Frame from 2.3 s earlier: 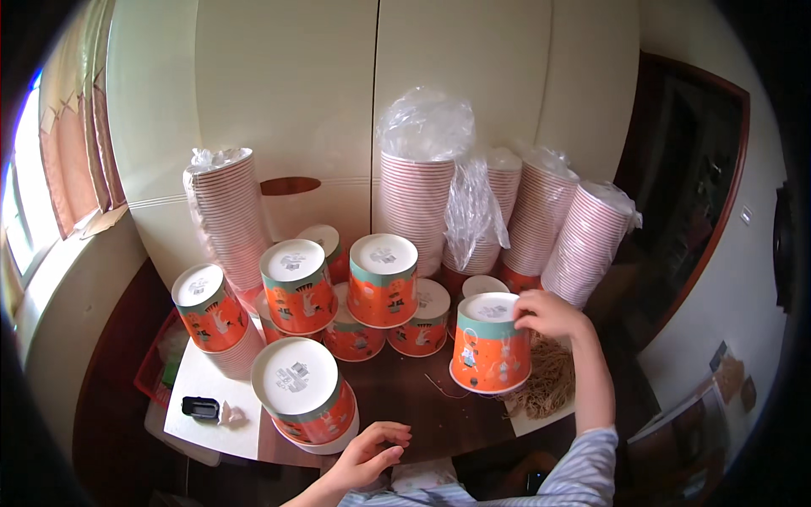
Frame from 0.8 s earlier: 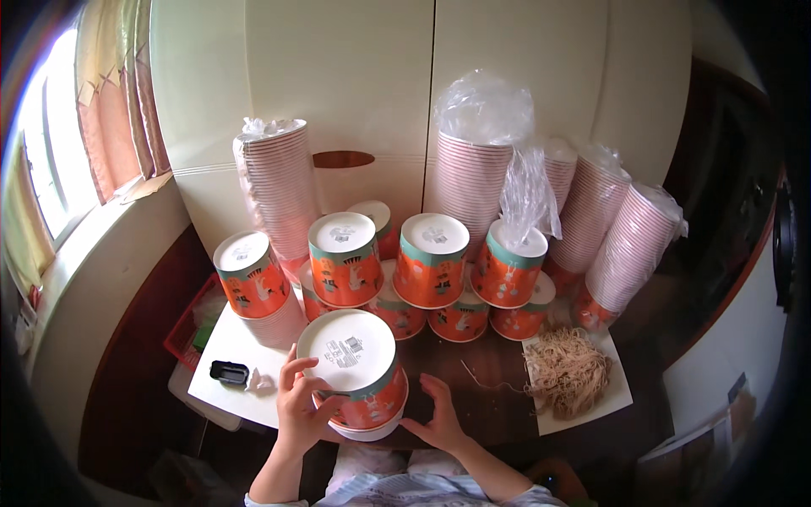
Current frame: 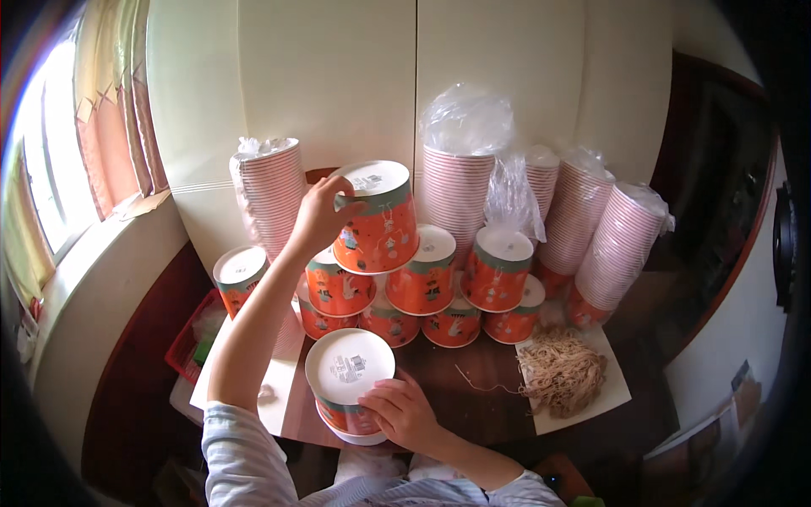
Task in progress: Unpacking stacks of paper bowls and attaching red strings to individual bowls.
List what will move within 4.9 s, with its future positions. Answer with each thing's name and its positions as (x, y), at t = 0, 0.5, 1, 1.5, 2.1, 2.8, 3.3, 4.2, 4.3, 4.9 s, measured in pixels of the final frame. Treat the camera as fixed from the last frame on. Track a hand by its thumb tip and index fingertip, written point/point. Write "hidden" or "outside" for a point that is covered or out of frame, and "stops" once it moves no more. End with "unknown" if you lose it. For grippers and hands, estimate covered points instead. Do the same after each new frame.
orange paper bowl with teal band: (351, 380) (370, 324) (484, 194) (479, 217) (470, 223) stops
short stack of orange paper bowls: (356, 428) (356, 428) (356, 428) (356, 428) (344, 377) (301, 367) (281, 371) (200, 231) (226, 254) (238, 269)
left hand: (358, 208)/(346, 197) (334, 229)/(325, 201) (270, 334)/(263, 316) (273, 349)/(269, 334) (354, 404)/(348, 393) (294, 388)/(285, 376) (280, 397)/(266, 389) (181, 250)/(165, 240) (212, 243)/(199, 233) (283, 309)/(282, 281)
right hand: (371, 414)/(360, 398) (423, 349)/(418, 343) (526, 199)/(527, 199) (493, 201)/(496, 198) (449, 330)/(455, 305) (389, 450)/(395, 429) (379, 448)/(385, 424) (250, 272)/(251, 268) (262, 289)/(262, 290) (421, 430)/(415, 420)

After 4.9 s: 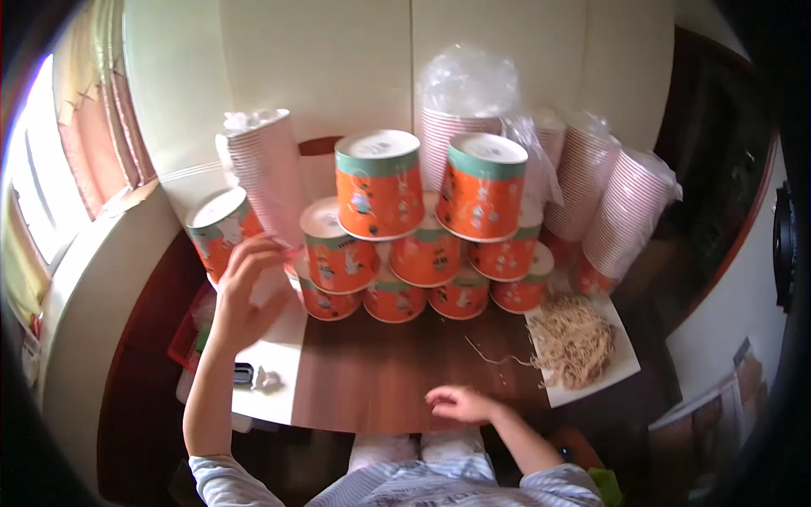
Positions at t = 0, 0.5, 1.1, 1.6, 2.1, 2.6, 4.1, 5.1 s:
orange paper bowl with teal band: (379, 185) (379, 185) (382, 186) (355, 358) (387, 500) (413, 473) (452, 386) (452, 413)
piece of twine: (494, 360) (508, 363) (499, 393) (504, 393) (494, 428) (503, 443) (497, 421) (498, 411)
right hand: (436, 410)/(429, 399) (454, 358)/(460, 356) (422, 399)/(424, 392) (431, 395)/(434, 391) (435, 438)/(442, 433) (463, 458)/(468, 454) (449, 422)/(441, 415) (406, 382)/(403, 379)

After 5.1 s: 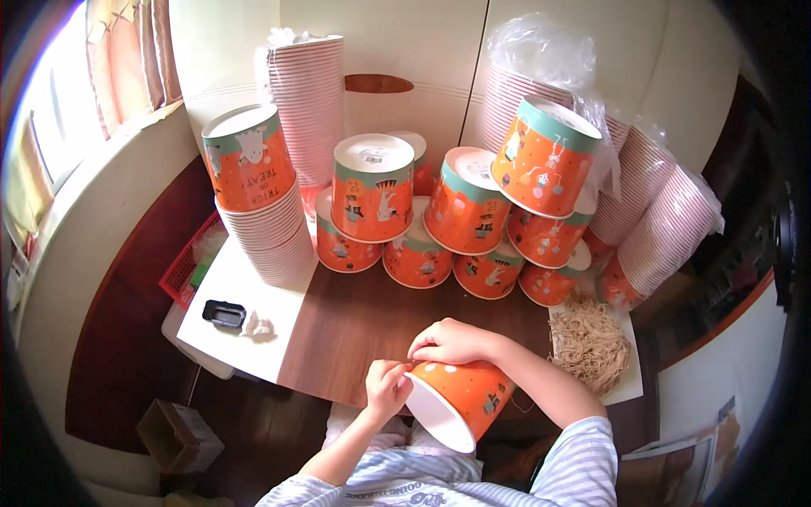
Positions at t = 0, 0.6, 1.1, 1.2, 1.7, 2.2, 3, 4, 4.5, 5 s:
orange paper bowl with teal band: (459, 398) (455, 399) (441, 365) (453, 357) (461, 364) (460, 363) (459, 349) stops
piece of twine: (522, 407) (516, 402) (442, 358) (504, 378) hidden hidden (475, 417) (420, 372) (422, 367) (418, 360)
left hand: (406, 376)/(405, 366) (403, 375)/(402, 368) (396, 369)/(390, 364) (403, 373)/(399, 366) (405, 378)/(401, 372) (405, 378)/(402, 373) (402, 381)/(406, 370) (386, 381)/(386, 382) (413, 359)/(416, 357) (411, 366)/(417, 367)
right hand: (418, 354)/(413, 351) (405, 369)/(407, 370) (458, 336)/(460, 329) (432, 385)/(435, 377) (416, 375)/(417, 371) (413, 373)/(416, 370) (412, 375)/(415, 374) (438, 374)/(436, 366) (441, 372)/(433, 370) (433, 366)/(428, 357)

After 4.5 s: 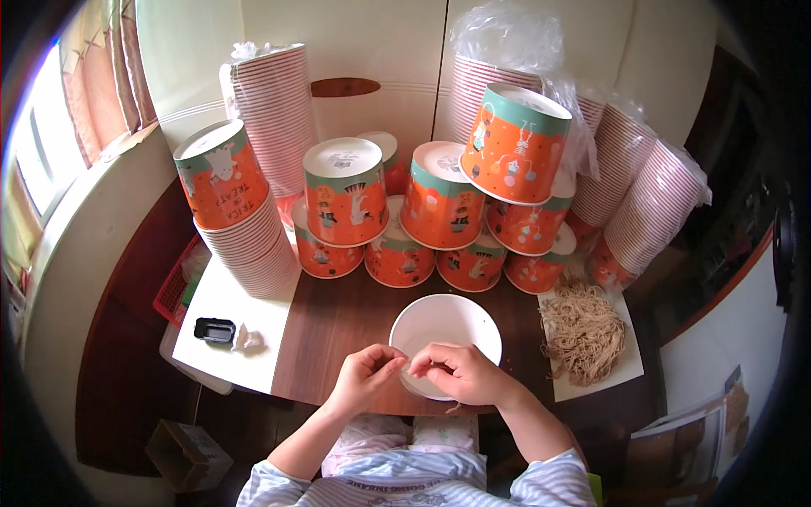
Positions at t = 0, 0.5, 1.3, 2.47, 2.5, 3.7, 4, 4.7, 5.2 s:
piece of twine: (408, 368) (403, 361) (402, 373) (402, 372) (403, 372) (403, 374) (411, 379) (411, 384) (406, 379)
left hand: (399, 360)/(402, 358) (397, 367)/(404, 367) (391, 376)/(387, 371) (391, 379)/(395, 368) (392, 379)/(396, 368) (397, 374)/(400, 374) (393, 377)/(398, 378) (401, 390)/(407, 378) (396, 381)/(396, 375)
right hand: (426, 372)/(417, 370) (418, 366)/(412, 357) (404, 394)/(407, 383) (412, 377)/(410, 371) (412, 377)/(410, 371) (411, 378)/(411, 371) (414, 384)/(417, 371) (417, 380)/(418, 377) (417, 375)/(418, 372)

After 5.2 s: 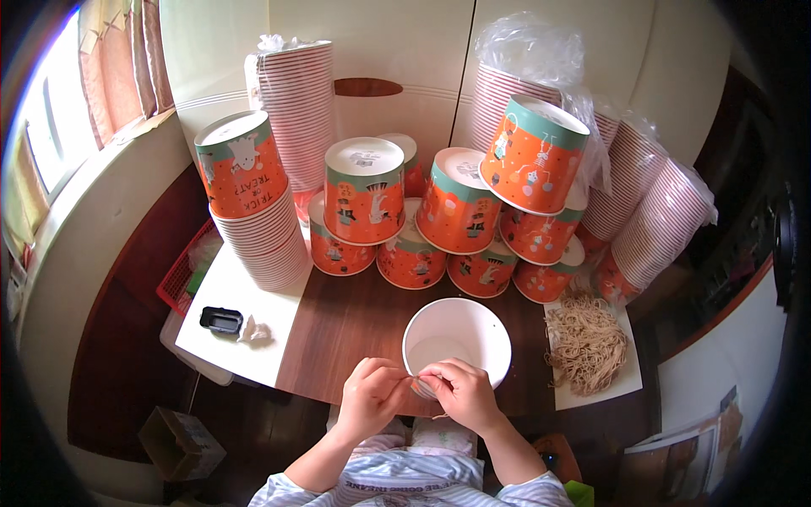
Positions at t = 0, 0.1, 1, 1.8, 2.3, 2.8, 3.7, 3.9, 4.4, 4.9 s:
orange paper bowl with teal band: (456, 346) (456, 346) (456, 346) (456, 346) (456, 346) (444, 346) (446, 333) (450, 346) stops
piece of twine: (416, 379) (416, 379) (419, 382) (408, 406) (408, 406) (410, 419) (419, 404) (423, 399) (517, 413) (500, 417)
left hand: (405, 380)/(405, 375) (403, 385)/(402, 381) (411, 383)/(412, 378) (386, 411)/(390, 407) (403, 425)/(404, 424) (409, 397)/(411, 398) (420, 374)/(421, 379) (398, 362)/(400, 353) (404, 390)/(415, 376) (474, 424)/(480, 405)
right hand: (427, 376)/(428, 373) (426, 377)/(427, 374) (427, 380)/(431, 378) (396, 436)/(401, 427) (399, 434)/(400, 432) (410, 442)/(412, 440) (418, 436)/(420, 433) (429, 438)/(429, 427) (592, 418)/(589, 414) (560, 372)/(562, 371)

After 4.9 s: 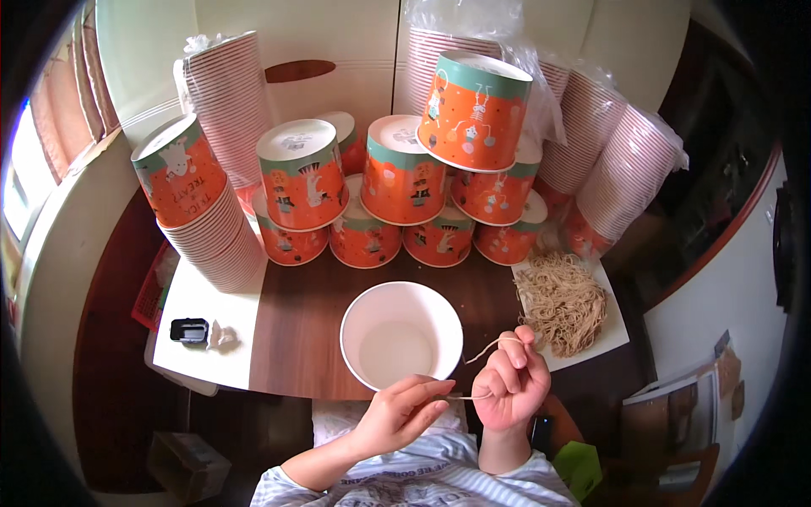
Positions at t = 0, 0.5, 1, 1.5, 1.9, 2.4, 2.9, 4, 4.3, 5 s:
piece of twine: (471, 395) (433, 397) (355, 377) (354, 339) (352, 338) (349, 344) (365, 355) (399, 337) (443, 328) (440, 333)
left hand: (445, 405)/(450, 384) (393, 400)/(397, 387) (342, 396)/(348, 386) (336, 344)/(341, 332) (339, 345)/(343, 332) (349, 351)/(348, 341) (327, 349)/(329, 356) (358, 352)/(355, 351) (360, 360)/(354, 356) (347, 353)/(353, 349)
right hand: (531, 341)/(532, 340) (456, 379)/(463, 371) (373, 389)/(364, 370) (362, 339)/(365, 336) (360, 339)/(360, 336) (360, 342)/(359, 338) (393, 348)/(387, 340) (379, 378)/(381, 376) (367, 368)/(366, 354) (368, 356)/(369, 349)

